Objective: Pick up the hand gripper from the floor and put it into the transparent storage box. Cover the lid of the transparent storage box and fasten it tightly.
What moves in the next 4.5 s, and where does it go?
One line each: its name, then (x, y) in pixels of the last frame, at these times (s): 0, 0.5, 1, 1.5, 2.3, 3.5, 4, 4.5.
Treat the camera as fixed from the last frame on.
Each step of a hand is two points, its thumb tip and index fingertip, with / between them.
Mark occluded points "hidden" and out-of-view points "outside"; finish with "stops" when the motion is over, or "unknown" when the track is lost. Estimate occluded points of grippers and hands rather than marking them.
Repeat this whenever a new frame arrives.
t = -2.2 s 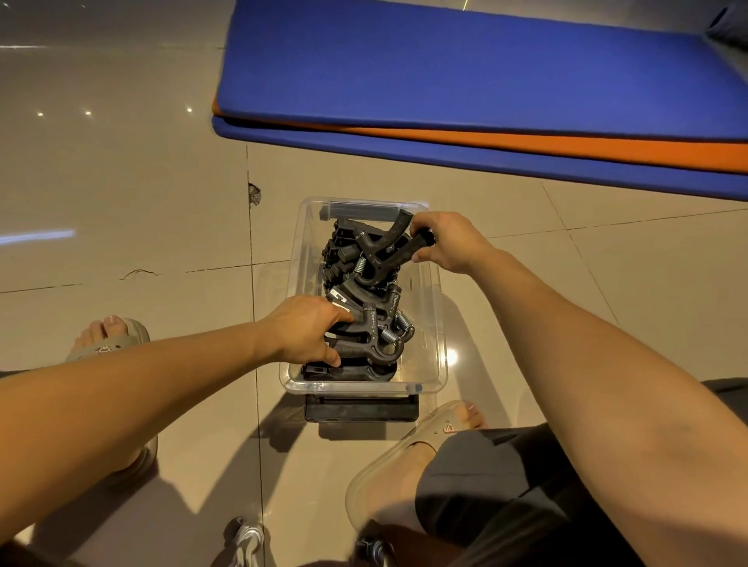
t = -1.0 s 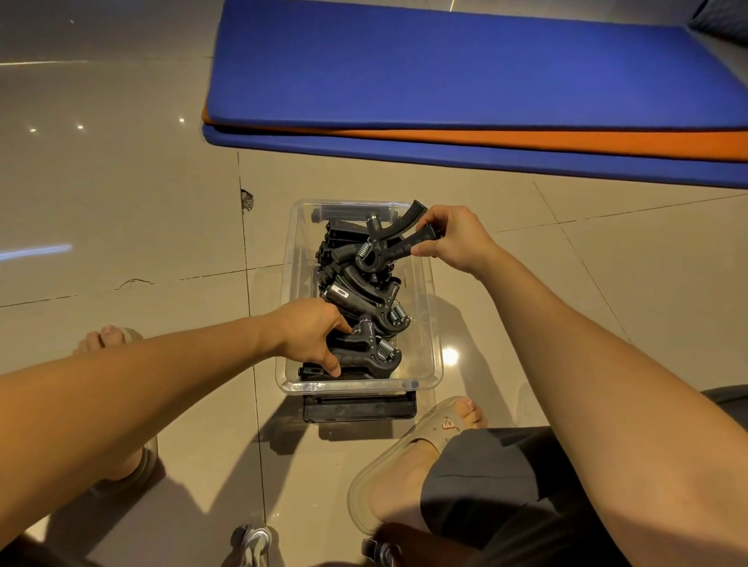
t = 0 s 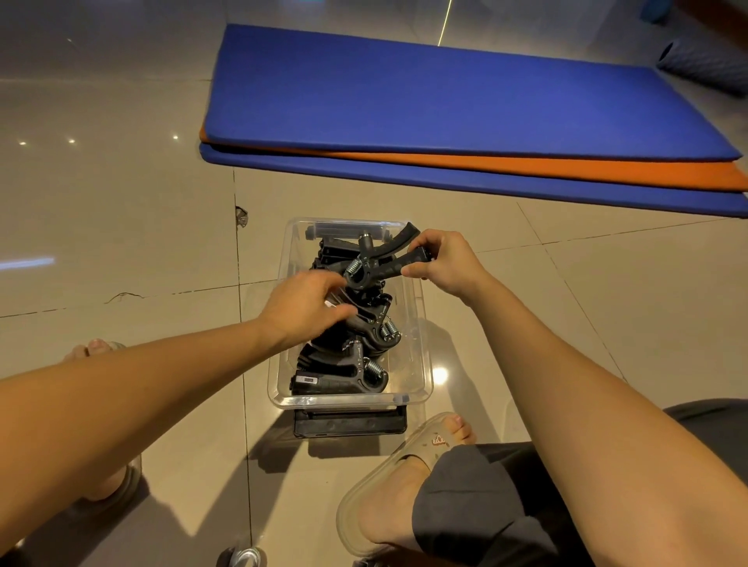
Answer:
black hand gripper: (380, 260) (365, 253) (356, 283) (353, 264) (372, 261) (358, 285) (362, 318) (361, 317)
transparent lid with black handle: hidden hidden hidden hidden hidden hidden (585, 501) (569, 529)
left hand: (359, 309)/(348, 278) (353, 268)/(346, 245) (339, 286)/(354, 258) (358, 248)/(354, 231) (359, 279)/(359, 225) (357, 318)/(372, 278) (401, 349)/(406, 322) (515, 461)/(517, 396)
right hand: (402, 272)/(407, 256) (401, 234)/(417, 244) (374, 255)/(372, 257) (371, 215)/(381, 257) (400, 252)/(403, 259) (415, 292)/(420, 282) (452, 364)/(458, 355) (578, 493)/(603, 494)

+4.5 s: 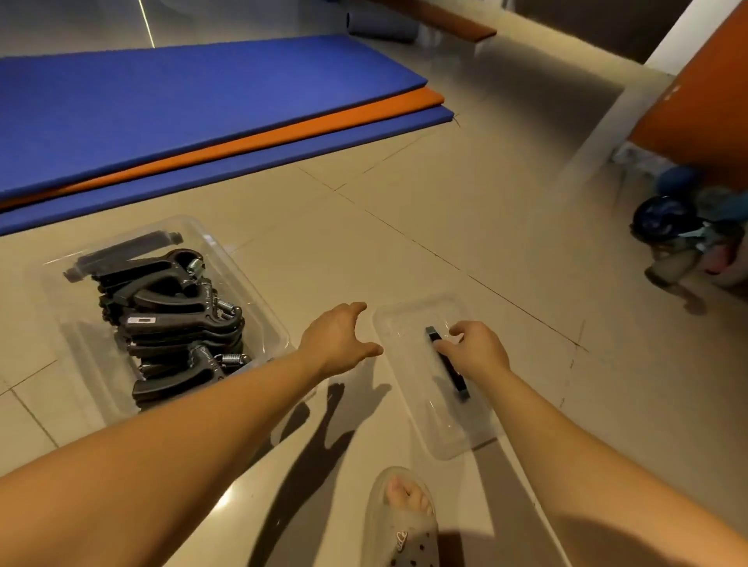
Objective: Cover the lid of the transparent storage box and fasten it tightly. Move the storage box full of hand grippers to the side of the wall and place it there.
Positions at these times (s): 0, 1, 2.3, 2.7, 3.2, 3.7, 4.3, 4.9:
transparent storage box: (164, 327) (164, 327) (164, 327) (164, 327) (202, 324) (179, 345) (170, 367) outside
transparent lid with black handle: (444, 366) (404, 241) (129, 295) (172, 304) (170, 306) (153, 337) (138, 360) outside
left hand: (384, 346)/(362, 301) (337, 208)/(313, 200) (121, 384)/(107, 417) (231, 360)/(231, 384) (232, 359)/(236, 390) (145, 450)/(135, 464) (111, 497)/(83, 514) unknown
right hand: (436, 338)/(451, 329) (410, 250)/(415, 235) (134, 269)/(105, 253) (150, 269)/(132, 251) (132, 248)/(123, 227) (155, 262)/(172, 259) (167, 276)/(164, 268) outside

